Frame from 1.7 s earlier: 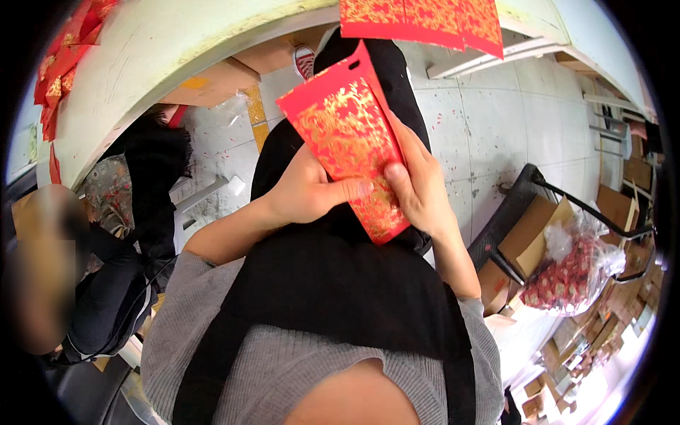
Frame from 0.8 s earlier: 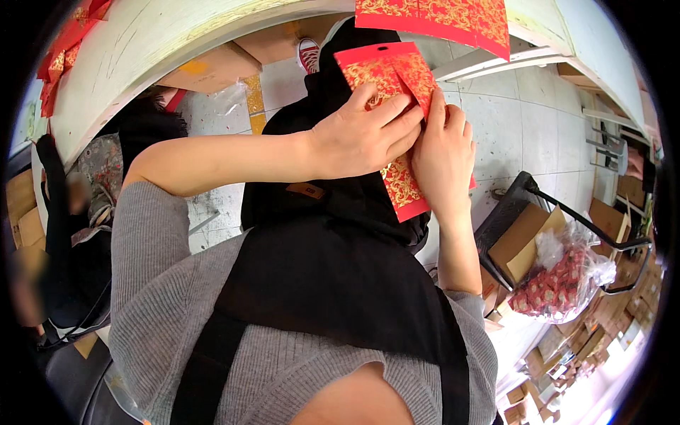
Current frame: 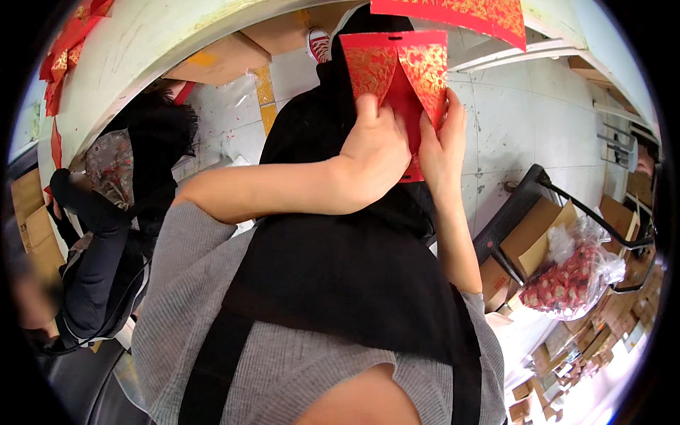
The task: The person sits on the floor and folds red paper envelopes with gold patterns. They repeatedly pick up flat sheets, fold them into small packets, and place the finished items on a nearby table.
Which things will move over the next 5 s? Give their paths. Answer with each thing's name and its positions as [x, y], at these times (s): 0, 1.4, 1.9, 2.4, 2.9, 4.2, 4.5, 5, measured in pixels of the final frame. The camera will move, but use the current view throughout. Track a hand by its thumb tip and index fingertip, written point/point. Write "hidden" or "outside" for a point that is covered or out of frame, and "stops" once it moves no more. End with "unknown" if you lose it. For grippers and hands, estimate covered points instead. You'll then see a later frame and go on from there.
red and gold paper packet: [399, 98] [405, 148] [405, 149] [400, 143] [393, 153] [400, 164] [402, 169] [400, 178]
left hand: [386, 155]/[388, 129] [384, 188]/[405, 171] [402, 85]/[398, 93] [410, 84]/[404, 88] [406, 98]/[403, 101] [380, 141]/[390, 119] [387, 147]/[410, 128] [388, 147]/[417, 129]
right hand: [422, 115]/[451, 88] [453, 140]/[439, 128] [442, 172]/[465, 150] [404, 149]/[392, 126] [380, 189]/[369, 144] [415, 208]/[413, 191] [417, 202]/[417, 189] [443, 181]/[439, 183]

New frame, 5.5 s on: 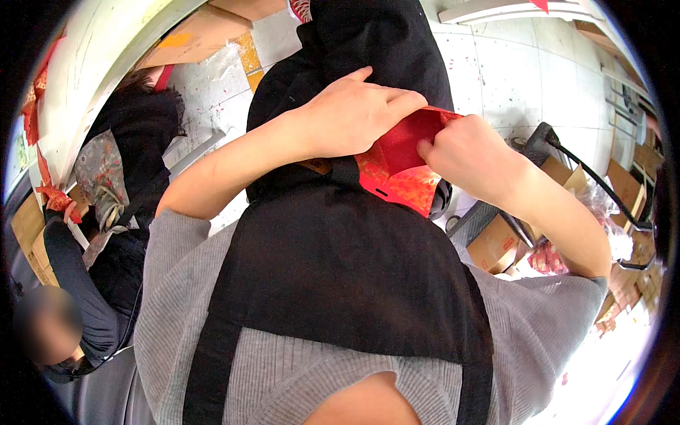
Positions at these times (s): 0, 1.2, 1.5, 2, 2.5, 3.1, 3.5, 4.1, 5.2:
red and gold paper packet: [406, 151] [405, 138] [447, 91] [465, 50] [412, 38] [407, 49] [421, 50] [402, 56] [405, 66]
left hand: [385, 117]/[421, 101] [379, 156]/[392, 88] [408, 118]/[424, 19] [402, 92]/outside [393, 77]/outside [409, 90]/outside [408, 83]/outside [382, 75]/[374, 24] [390, 53]/[389, 39]
right hand: [449, 159]/[447, 154] [418, 153]/[440, 125] [472, 109]/[492, 88] [492, 88]/[508, 52] [492, 77]/[528, 56] [443, 47]/[424, 42] [390, 82]/[390, 78] [482, 87]/[503, 26] [434, 61]/[429, 42]

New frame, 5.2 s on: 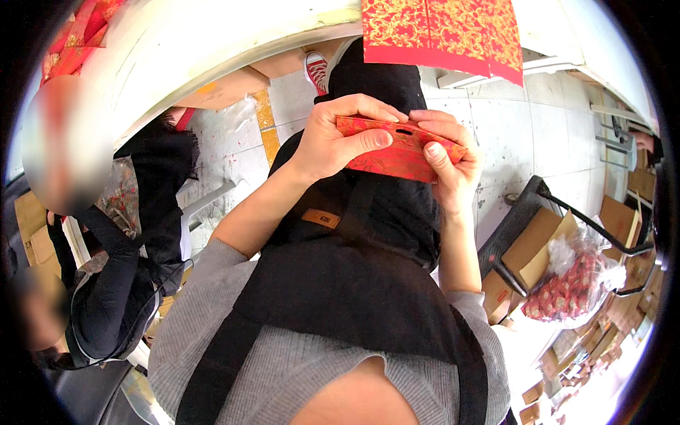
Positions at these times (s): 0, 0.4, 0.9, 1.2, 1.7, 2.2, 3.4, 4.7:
red and gold paper packet: [399, 149] [384, 160] [287, 139] hidden hidden hidden hidden hidden
red and gold paper packet: [444, 27] [444, 27] [444, 27] [444, 27] [425, 15] [359, 48] [397, 163] [409, 172]
left hand: [389, 138]/[388, 126] [368, 127]/[359, 124] [273, 151]/[268, 144] unknown
right hand: [422, 144]/[419, 128] [439, 149]/[424, 139] [328, 177]/[329, 136] [438, 79]/[473, 26] [461, 82]/[455, 50] [462, 142]/[462, 126] [490, 143]/[478, 134] [494, 138]/[477, 126]

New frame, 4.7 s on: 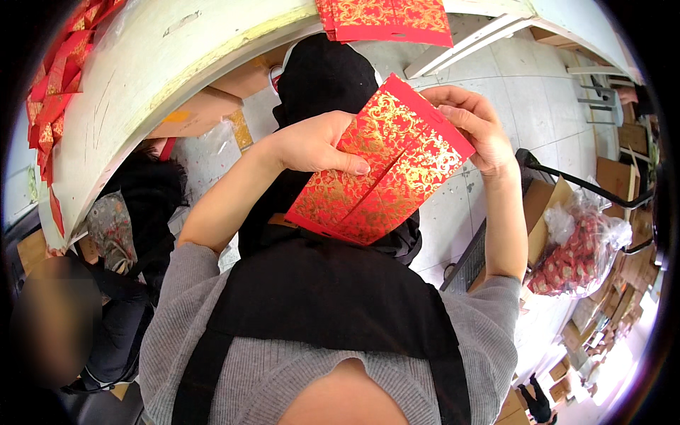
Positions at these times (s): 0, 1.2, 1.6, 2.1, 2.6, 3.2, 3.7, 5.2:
red and gold paper packet: [380, 165] [369, 139] [373, 139] [357, 166] [367, 156] [379, 174] [387, 202] [360, 198]
left hand: [369, 173]/[391, 150] [365, 127]/[373, 114] [368, 152]/[377, 122] [346, 215]/[371, 190] [355, 206]/[367, 186] [364, 220]/[362, 211] [390, 185]/[404, 156] [395, 153]/[397, 139]
right hand: [440, 107]/[422, 100] [452, 109]/[452, 86] [390, 142]/[412, 110] [383, 166]/[378, 126] [390, 157]/[410, 107] [399, 180]/[425, 124] [403, 195]/[443, 147] [365, 202]/[349, 170]

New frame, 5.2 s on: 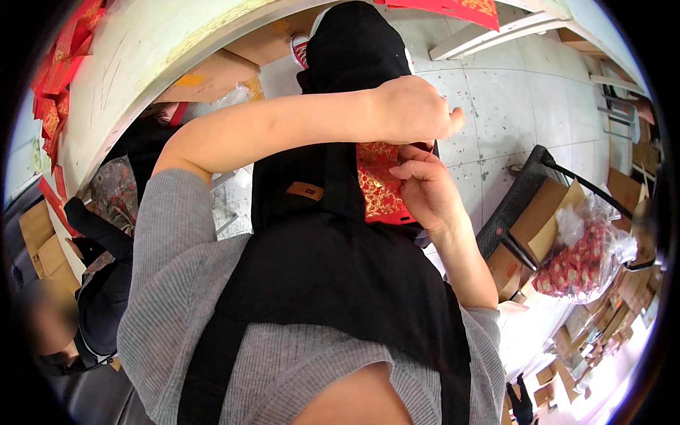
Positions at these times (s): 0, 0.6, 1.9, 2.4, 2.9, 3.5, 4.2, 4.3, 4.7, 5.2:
red and gold paper packet: [387, 170] [383, 164] [393, 189] [396, 190] [392, 187] [424, 184] [409, 188] [414, 183] [413, 180] [369, 148]
left hand: [426, 129]/[430, 114] [426, 135]/[443, 110] [402, 154]/[431, 139] [392, 164]/[419, 147] [426, 161]/[433, 150] [417, 179]/[437, 163] [396, 181]/[428, 150] [398, 172]/[435, 142] [411, 155]/[442, 154] [410, 174]/[419, 169]
right hand: [394, 174]/[379, 140] [392, 193]/[368, 141] [416, 190]/[411, 186] [402, 216]/[380, 190] [395, 212]/[374, 185] [395, 217]/[374, 194] [412, 224]/[453, 147] [415, 222]/[454, 145] [411, 196]/[431, 131] [389, 197]/[407, 136]

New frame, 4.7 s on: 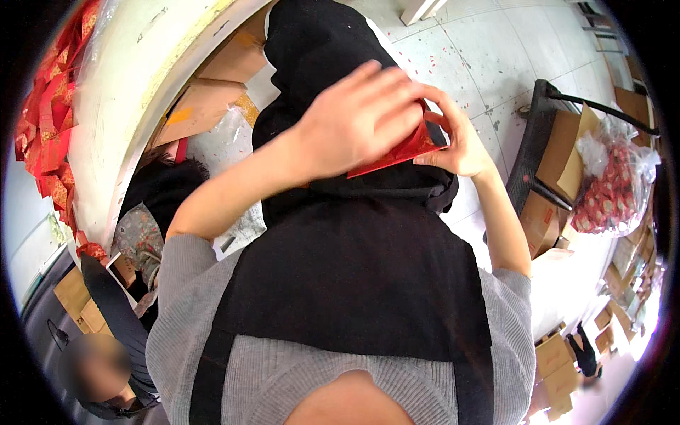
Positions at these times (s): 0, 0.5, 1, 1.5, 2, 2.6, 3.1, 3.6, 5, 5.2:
red and gold paper packet: [409, 143] [355, 125] [345, 134] [372, 99] [345, 59] [324, 63] [311, 83] [251, 84] hidden hidden
red and gold paper packet: hidden hidden hidden outside outside outside outside outside outside [264, 5]
left hand: [394, 117]/[425, 105] [405, 138]/[414, 130] [401, 153]/[397, 156] [341, 156]/[269, 43] [322, 73]/[311, 53] [264, 50]/[287, 50] [279, 87]/[276, 95] [231, 96]/[220, 88] outside [254, 24]/[245, 7]
right hand: [414, 160]/[410, 88] [391, 168]/[385, 100] [389, 173]/[382, 118] [396, 137]/[409, 67] [358, 69]/[363, 45] [349, 43]/[346, 33] [339, 72]/[339, 58] [264, 57]/[272, 50] [340, 39]/[337, 22] [390, 37]/[384, 16]

